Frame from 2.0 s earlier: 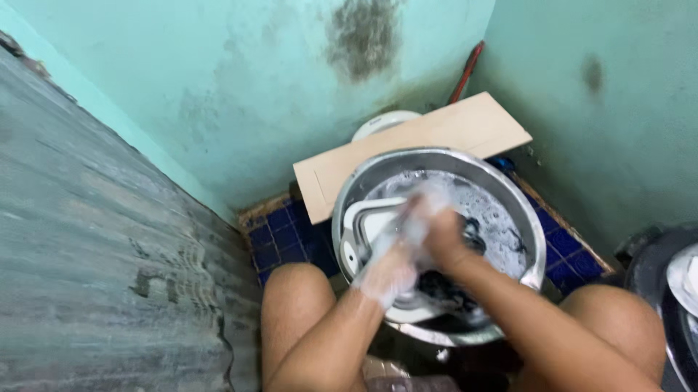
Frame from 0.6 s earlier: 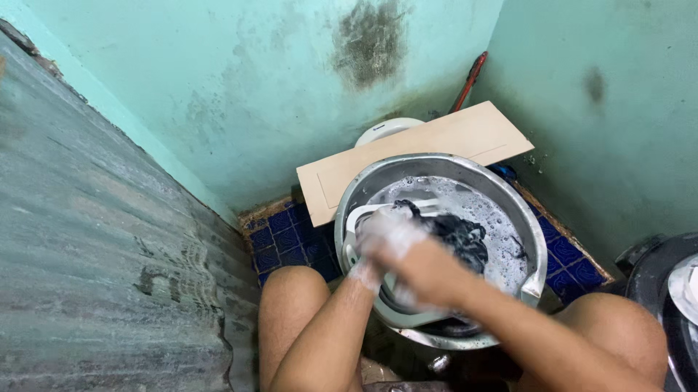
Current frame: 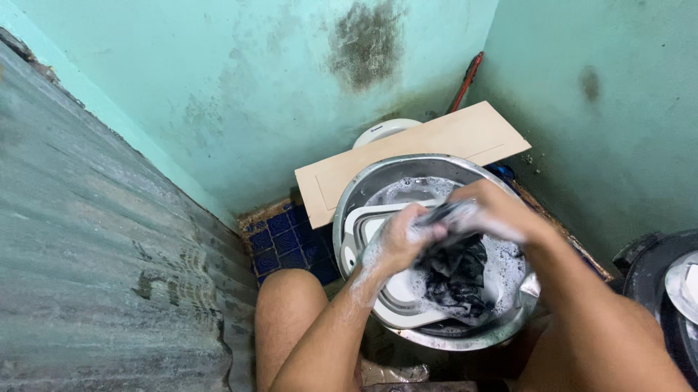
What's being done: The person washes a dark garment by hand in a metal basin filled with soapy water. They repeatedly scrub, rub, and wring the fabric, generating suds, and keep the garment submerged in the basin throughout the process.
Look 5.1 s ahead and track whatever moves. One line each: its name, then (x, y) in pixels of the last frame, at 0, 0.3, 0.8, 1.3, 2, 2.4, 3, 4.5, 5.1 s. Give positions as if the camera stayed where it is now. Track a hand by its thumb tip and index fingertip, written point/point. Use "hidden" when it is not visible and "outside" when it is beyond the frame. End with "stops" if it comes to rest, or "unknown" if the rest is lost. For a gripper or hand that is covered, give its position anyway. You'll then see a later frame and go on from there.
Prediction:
dark soapy garment: (454, 259) (472, 227) (455, 270) (468, 257) (467, 263) (465, 238) (462, 261) (471, 237) (455, 225)
left hand: (442, 233)/(430, 222) (425, 207)/(438, 205) (417, 215)/(440, 225) (425, 216)/(444, 229) (434, 219)/(425, 214) (417, 194)/(437, 188) (415, 218)/(439, 219) (413, 202)/(437, 209) (416, 158)/(442, 164)
right hand: (461, 230)/(454, 217) (529, 157)/(513, 147) (415, 213)/(416, 210) (394, 252)/(391, 249) (455, 223)/(451, 221) (489, 171)/(477, 168) (435, 210)/(426, 207) (410, 208)/(419, 216) (462, 146)/(468, 153)

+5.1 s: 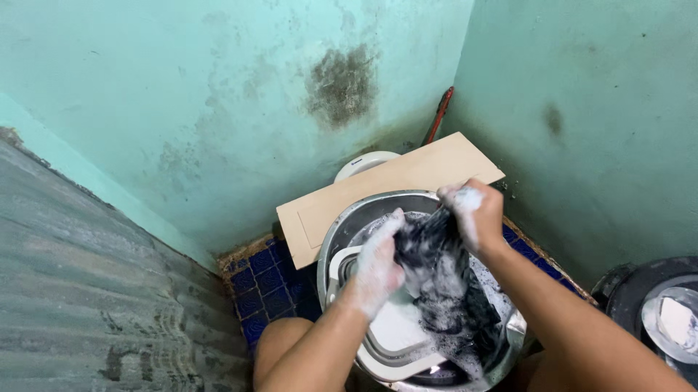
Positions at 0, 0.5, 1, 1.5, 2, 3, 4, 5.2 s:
dark soapy garment: (442, 274) (438, 300) (452, 290) (442, 303) (457, 293) (479, 345) (476, 318) (462, 355)
left hand: (398, 208)/(424, 213) (403, 219)/(421, 219) (416, 244)/(432, 247) (413, 242)/(442, 250) (431, 274)/(430, 272) (429, 285)/(451, 283) (417, 290)/(427, 278) (424, 301)/(444, 296)
right hand: (443, 192)/(450, 199) (425, 222)/(425, 220) (408, 247)/(409, 252) (424, 226)/(431, 229) (463, 236)/(461, 234) (414, 316)/(413, 324) (517, 243)/(494, 235) (431, 269)/(436, 260)

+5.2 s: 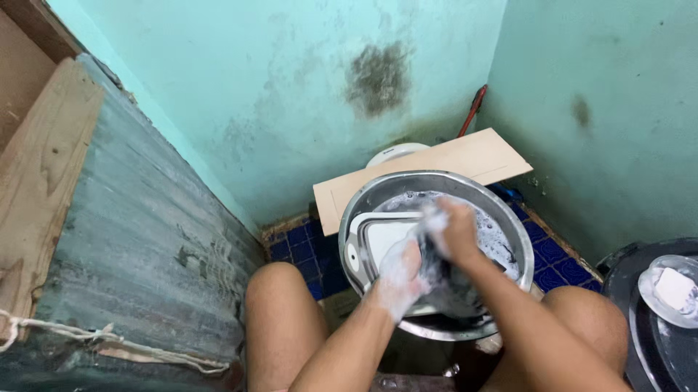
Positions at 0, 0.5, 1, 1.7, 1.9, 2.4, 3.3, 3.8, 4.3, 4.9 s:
dark soapy garment: (447, 278) (452, 270) (455, 244) (466, 272) (452, 280) (448, 264) (448, 244) (441, 280) (449, 284) (452, 273)
left hand: (418, 229)/(434, 227) (403, 212)/(403, 208) (391, 222)/(408, 220) (423, 224)/(436, 222) (432, 232)/(442, 225) (413, 205)/(428, 206) (402, 217)/(419, 208) (410, 219)/(428, 220) (432, 222)/(445, 225) (419, 195)/(425, 214)
right hand: (429, 214)/(434, 208) (432, 235)/(427, 226) (489, 180)/(480, 180) (412, 250)/(409, 255) (434, 209)/(432, 212) (428, 206)/(434, 200) (480, 180)/(465, 182) (429, 211)/(415, 218) (428, 214)/(437, 214) (429, 238)/(430, 228)

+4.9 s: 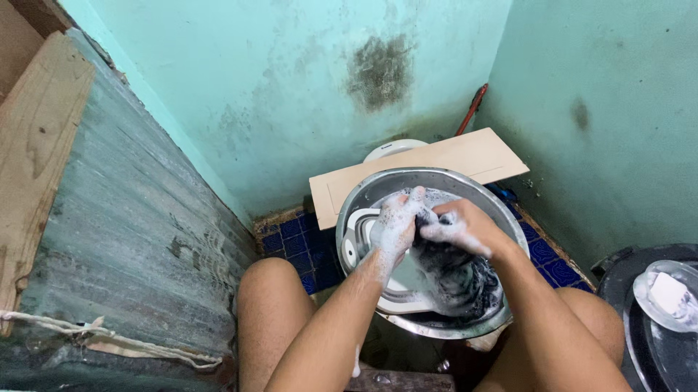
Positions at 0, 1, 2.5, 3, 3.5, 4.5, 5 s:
dark soapy garment: (453, 270) (442, 277) (444, 230) (460, 215) (443, 273) stops
left hand: (421, 190)/(426, 209) (424, 211)/(439, 213) (449, 197)/(431, 183) (404, 197)/(409, 201) (425, 215)/(436, 220) (417, 201)/(428, 210) (424, 217)/(423, 205)
right hand: (430, 234)/(431, 224) (408, 213)/(417, 217) (480, 188)/(466, 191) (549, 156)/(529, 153) (435, 203)/(428, 210) (439, 230)/(424, 189) (404, 237)/(413, 187)

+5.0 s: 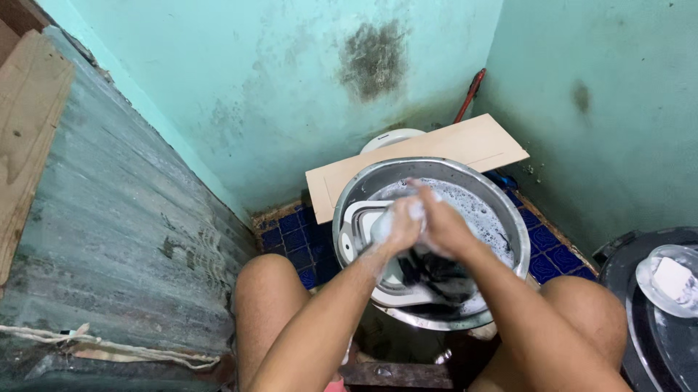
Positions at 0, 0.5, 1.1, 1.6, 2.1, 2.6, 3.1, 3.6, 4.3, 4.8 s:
dark soapy garment: (436, 270) (455, 230) (449, 267) (455, 254) (448, 250) (459, 211) (451, 259) (445, 245) (455, 223) (452, 220)
left hand: (421, 212)/(420, 200) (415, 235)/(411, 232) (426, 204)/(449, 206) (425, 207)/(446, 208) (428, 177)/(430, 181) (403, 190)/(416, 193) (423, 204)/(446, 202) (416, 185)/(431, 194) (424, 223)/(424, 214) (434, 218)/(426, 205)
right hand: (400, 233)/(408, 182) (512, 174)/(493, 182) (438, 186)/(439, 192) (411, 224)/(414, 221) (430, 214)/(440, 208) (532, 146)/(512, 138) (426, 193)/(435, 194) (441, 191)/(453, 171) (493, 163)/(499, 166) (540, 161)/(513, 162)

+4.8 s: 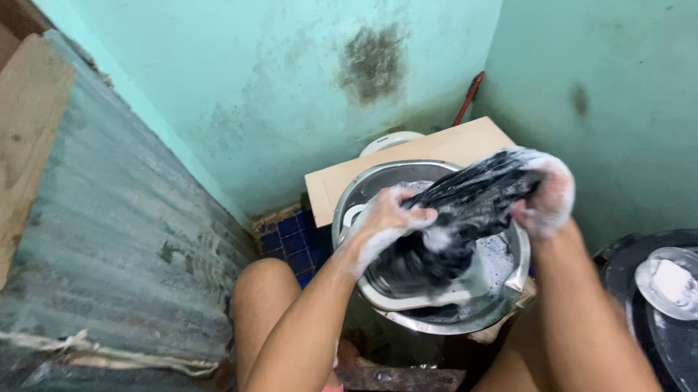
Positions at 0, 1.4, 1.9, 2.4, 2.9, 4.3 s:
dark soapy garment: (453, 218) (447, 231) (445, 201) (435, 186) (430, 225) (441, 238)
left hand: (435, 216)/(426, 202) (420, 214)/(433, 210) (441, 155)/(460, 150) (420, 137)/(433, 117) (434, 207)/(428, 179) (442, 202)/(450, 195)
right hand: (541, 158)/(515, 159) (454, 184)/(472, 151) (476, 190)/(496, 165) (491, 195)/(494, 183) (462, 209)/(453, 194) (439, 193)/(442, 191)

